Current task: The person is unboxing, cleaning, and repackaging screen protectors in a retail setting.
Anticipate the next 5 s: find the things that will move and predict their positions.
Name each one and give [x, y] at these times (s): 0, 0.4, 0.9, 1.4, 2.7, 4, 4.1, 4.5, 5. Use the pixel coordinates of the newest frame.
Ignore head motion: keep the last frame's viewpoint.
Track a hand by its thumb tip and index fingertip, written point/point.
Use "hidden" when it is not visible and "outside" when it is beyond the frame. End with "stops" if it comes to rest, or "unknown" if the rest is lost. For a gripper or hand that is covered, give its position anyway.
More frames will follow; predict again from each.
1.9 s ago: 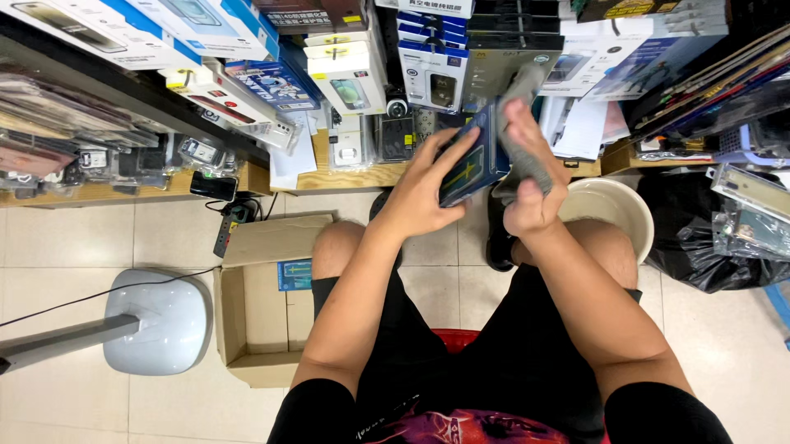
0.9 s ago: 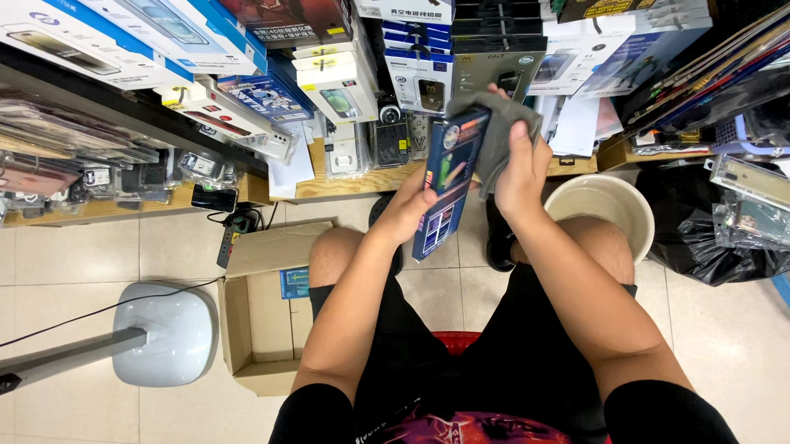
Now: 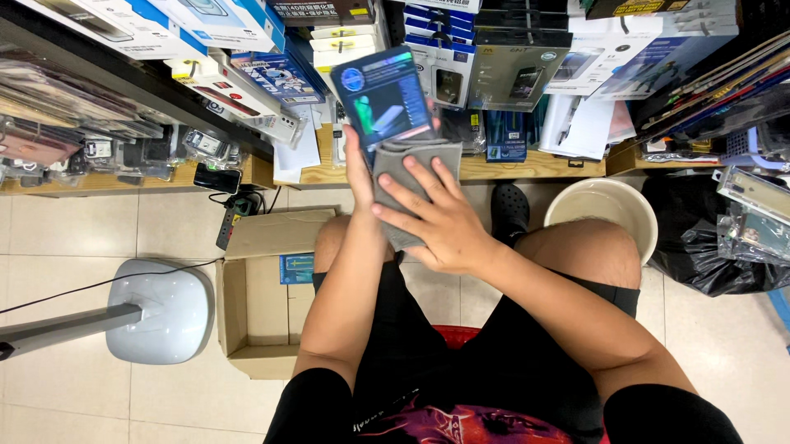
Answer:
dark blue screen protector box: [390, 130] [330, 130] [365, 138] [291, 136] [312, 117] [454, 125] [457, 123] [449, 131] [456, 138]
gray cleaning cloth: [415, 185] [444, 181] [455, 185] [488, 158] [466, 133] hidden hidden hidden hidden
left hand: [342, 126]/[404, 96] [279, 134]/[333, 92] [389, 171]/[359, 143] [249, 153]/[275, 105] [267, 132]/[326, 77] [451, 146]/[426, 89] [481, 165]/[422, 85] [465, 163]/[421, 91] [462, 173]/[446, 95]
right hand: [400, 253]/[369, 209] [472, 168]/[454, 175] [467, 168]/[451, 172] [523, 133]/[507, 128] [491, 115]/[496, 115] [507, 111]/[507, 107] [498, 120]/[497, 119] [486, 132]/[483, 135] [488, 129]/[481, 122]

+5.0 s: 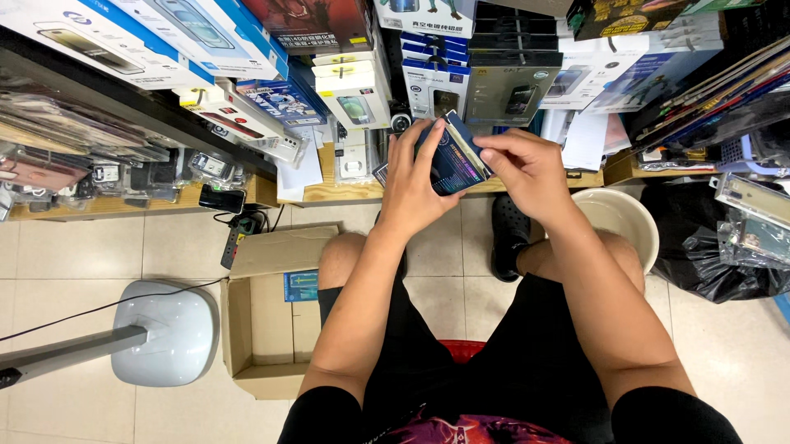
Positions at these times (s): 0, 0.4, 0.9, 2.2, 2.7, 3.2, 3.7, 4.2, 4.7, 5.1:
dark blue screen protector box: [452, 158] [453, 162] [435, 154] [443, 170] [443, 153] [409, 153] [407, 158] [409, 171] [400, 188] [355, 160]
screen protector in clear plastic tray: hidden hidden hidden hidden hidden [534, 106] [542, 139] [501, 179] [533, 156] [527, 154]
clear plastic sleeve: hidden hidden hidden hidden hidden [471, 144] [463, 134] [480, 134] [508, 107] [499, 107]
left hand: [459, 191]/[440, 119] [463, 197]/[449, 138] [446, 182]/[413, 114] [464, 177]/[436, 156] [463, 175]/[451, 137] [433, 185]/[419, 114] [434, 182]/[422, 120] [437, 196]/[443, 129] [422, 177]/[383, 155] [370, 142]/[336, 135]
right hand: [482, 149]/[476, 142] [478, 161]/[474, 138] [457, 189]/[455, 187] [457, 194]/[455, 194] [477, 174]/[483, 174] [605, 100]/[612, 106] [589, 97]/[594, 97] [515, 128]/[514, 129] [568, 108]/[569, 109] [560, 102]/[558, 106]

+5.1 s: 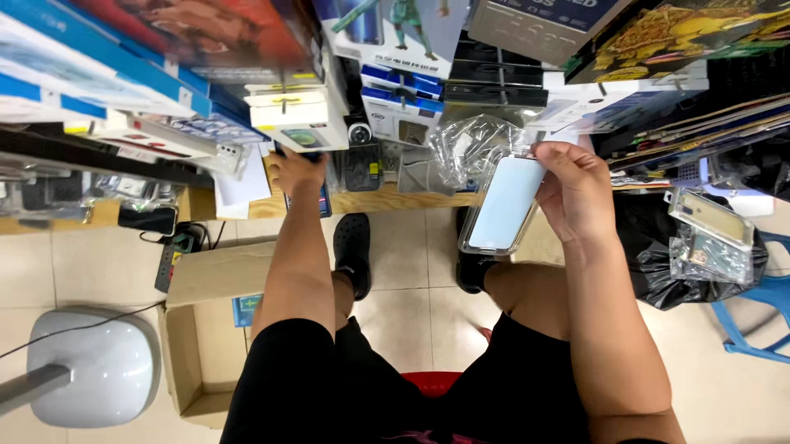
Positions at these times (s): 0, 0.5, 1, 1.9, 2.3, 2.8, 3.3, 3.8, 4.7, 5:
screen protector in clear plastic tray: [506, 201] [497, 207] [491, 223] [475, 243] [473, 246] [475, 249] [474, 210] [469, 226] [438, 237] [461, 244]
clear plastic sleeve: [475, 146] [460, 153] [437, 193] [418, 175] [430, 176] [426, 209] [419, 197] [427, 199] [396, 201] [426, 210]
left hand: [326, 156]/[284, 147] [398, 195]/[369, 214] [392, 181]/[393, 177] [350, 168]/[354, 165] [367, 179]/[369, 176] [408, 212]/[403, 218] [402, 202]/[404, 182] [435, 212]/[439, 214] [407, 224]/[420, 228] [433, 237]/[436, 244]
right hand: [544, 148]/[540, 151] [539, 151]/[534, 151] [518, 174]/[515, 172] [483, 199]/[482, 194] [483, 197]/[480, 190] [473, 212]/[476, 207] [518, 158]/[516, 157] [519, 185]/[532, 147] [434, 281]/[411, 228] [469, 258]/[458, 190]

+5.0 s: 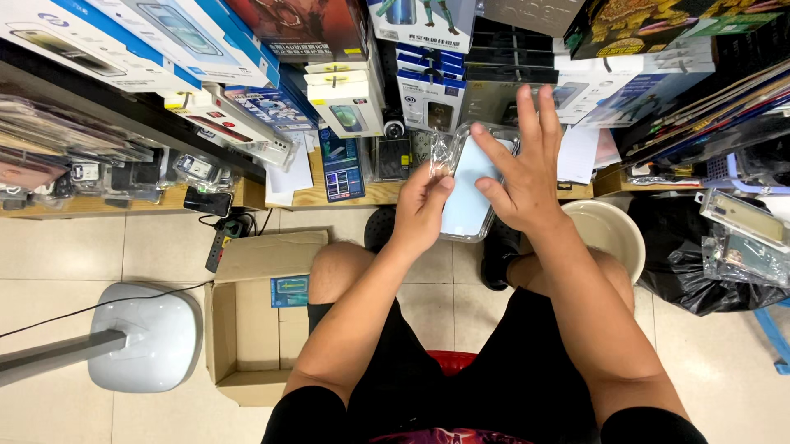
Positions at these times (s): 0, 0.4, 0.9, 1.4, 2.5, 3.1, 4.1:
screen protector in clear plastic tray: [474, 185] [418, 146] [452, 165] [459, 168] [524, 176] [521, 167] [516, 167]
clear plastic sleeve: [444, 154] [379, 138] [407, 142] [420, 145] [406, 147] [415, 150] [421, 152]
left hand: [449, 178]/[452, 186] [391, 154]/[393, 161] [419, 167]/[426, 171] [431, 172]/[437, 171] [387, 147]/[392, 152] [403, 148]/[408, 149] [411, 151]/[411, 145]
right hand: [478, 185]/[470, 127] [419, 236]/[396, 199] [473, 189]/[455, 142] [476, 161]/[489, 116] [581, 153]/[514, 125] [574, 143]/[515, 114] [569, 143]/[501, 113]

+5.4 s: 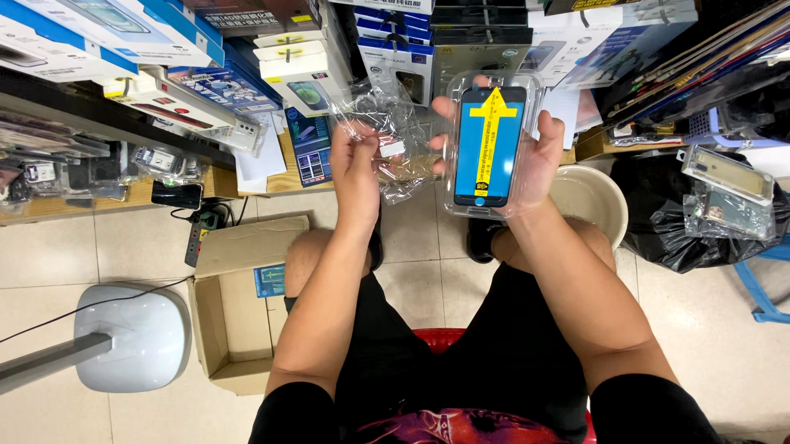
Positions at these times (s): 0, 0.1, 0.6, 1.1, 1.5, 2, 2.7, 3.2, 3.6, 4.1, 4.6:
screen protector in clear plastic tray: [489, 146] [488, 145] [486, 149] [482, 154] [468, 159] [453, 182] [463, 192] [496, 153] [497, 165] [490, 173] [486, 172]
clear plastic sleeve: [388, 141] [387, 141] [392, 138] [393, 145] [372, 133] [362, 133] [370, 139] [375, 141] [416, 162] [415, 179] [410, 180]
left hand: [371, 140]/[371, 134] [373, 141]/[372, 133] [371, 130]/[372, 133] [388, 130]/[380, 137] [352, 116]/[351, 121] [332, 115]/[338, 120] [340, 118]/[329, 110] [358, 122]/[358, 116] [420, 159]/[421, 146] [420, 158]/[420, 148] [414, 162]/[411, 147]
right hand: [544, 112]/[468, 80] [543, 109]/[465, 81] [541, 118]/[465, 84] [539, 126]/[459, 96] [508, 141]/[441, 105] [462, 174]/[414, 136] [461, 200]/[421, 158] [514, 143]/[465, 85] [510, 166]/[463, 97] [496, 178]/[446, 109] [473, 167]/[446, 108]

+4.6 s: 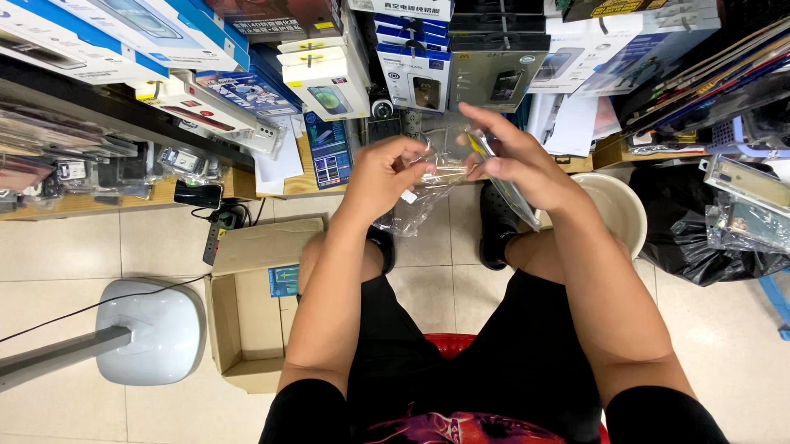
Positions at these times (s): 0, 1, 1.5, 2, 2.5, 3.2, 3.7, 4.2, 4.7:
screen protector in clear plastic tray: [501, 176] [542, 115] [536, 116] [527, 115] [523, 109] [519, 123] [518, 134] [537, 131] [533, 137]
clear plastic sleeve: [426, 183] [423, 137] [418, 136] [414, 132] [421, 140] [452, 159] [441, 174] [454, 183] [456, 196]
left hand: [430, 165]/[428, 151] [428, 153]/[431, 152] [429, 154]/[440, 150] [437, 156]/[437, 153] [453, 164]/[448, 155] [462, 168]/[459, 159] [454, 168]/[438, 116] [439, 158]/[441, 142] [445, 158]/[450, 156]
right hand: [489, 171]/[463, 113] [606, 80]/[569, 67] [595, 96]/[581, 57] [559, 135]/[603, 61] [541, 131]/[593, 60] [526, 118]/[583, 71] [538, 156]/[585, 72] [568, 159]/[617, 63] [580, 144]/[587, 47]

